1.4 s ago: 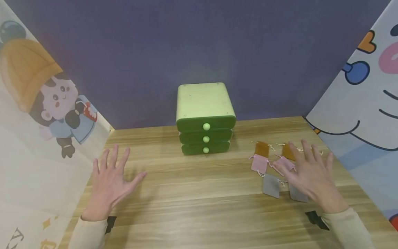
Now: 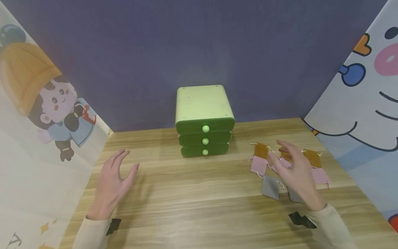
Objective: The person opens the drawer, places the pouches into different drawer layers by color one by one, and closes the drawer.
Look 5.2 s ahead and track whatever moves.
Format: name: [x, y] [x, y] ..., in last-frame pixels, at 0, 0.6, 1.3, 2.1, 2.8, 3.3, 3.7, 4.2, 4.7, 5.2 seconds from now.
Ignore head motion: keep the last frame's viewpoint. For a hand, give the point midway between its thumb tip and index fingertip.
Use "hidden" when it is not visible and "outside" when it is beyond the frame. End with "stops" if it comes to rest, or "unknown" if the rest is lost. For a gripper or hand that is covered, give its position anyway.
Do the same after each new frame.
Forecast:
left hand: [133, 160] [138, 156] [146, 152] [153, 148] [163, 141] [166, 136] [170, 133] [173, 129] [176, 127] [176, 126]
right hand: [276, 148] [262, 145] [246, 144] [233, 143] [222, 142] [218, 139] [213, 136] [209, 134] stops

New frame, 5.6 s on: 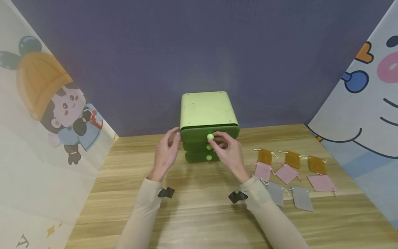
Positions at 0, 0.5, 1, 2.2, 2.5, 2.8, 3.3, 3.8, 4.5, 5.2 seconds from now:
green drawer with round knob: [210, 134] [211, 136] [211, 137] [211, 140] stops
right hand: [211, 139] [211, 141] [213, 144] [213, 151] [214, 153] [215, 155] [214, 156] [218, 157] [230, 161] [246, 167]

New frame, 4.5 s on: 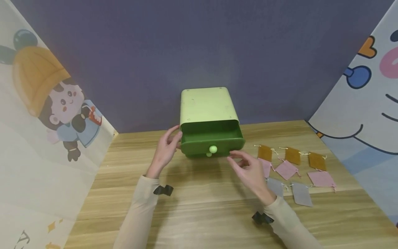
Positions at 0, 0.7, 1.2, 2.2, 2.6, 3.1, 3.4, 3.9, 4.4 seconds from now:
right hand: [230, 157] [246, 164] [262, 168] [273, 186] [274, 191] [274, 194] [274, 195] [275, 195] [277, 190]

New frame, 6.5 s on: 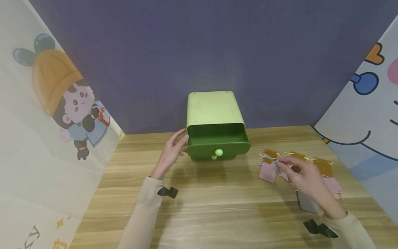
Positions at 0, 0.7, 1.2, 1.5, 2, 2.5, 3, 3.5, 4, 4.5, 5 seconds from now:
gray drawstring pouch: [275, 165] [269, 148] [263, 141] [256, 137] [243, 131] [236, 129] [227, 128] [223, 129] [219, 131] [215, 139] [215, 139]
right hand: [280, 165] [275, 148] [269, 140] [263, 137] [253, 133] [243, 132] [234, 130] [230, 131] [226, 133] [225, 131] [234, 130]

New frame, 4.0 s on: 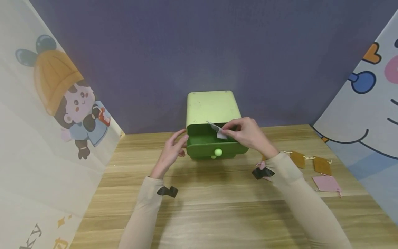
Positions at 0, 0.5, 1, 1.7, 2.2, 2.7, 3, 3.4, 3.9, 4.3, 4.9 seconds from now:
gray drawstring pouch: [218, 131] [215, 138] stops
right hand: [225, 132] [225, 131] [233, 130] [247, 131] [256, 138] [265, 147] [272, 150] [279, 157] [285, 165] [289, 173] [295, 183]

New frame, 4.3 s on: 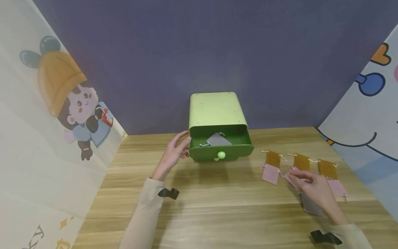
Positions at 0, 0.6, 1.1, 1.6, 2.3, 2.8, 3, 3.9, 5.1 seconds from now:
gray drawstring pouch: [311, 204] [311, 204] [311, 204] [310, 206] [307, 202] [303, 197] [302, 194] [292, 179] [275, 152]
right hand: [294, 177] [300, 187] [304, 191] [304, 193] [303, 192] [302, 186] [303, 184] [297, 172] [289, 150]

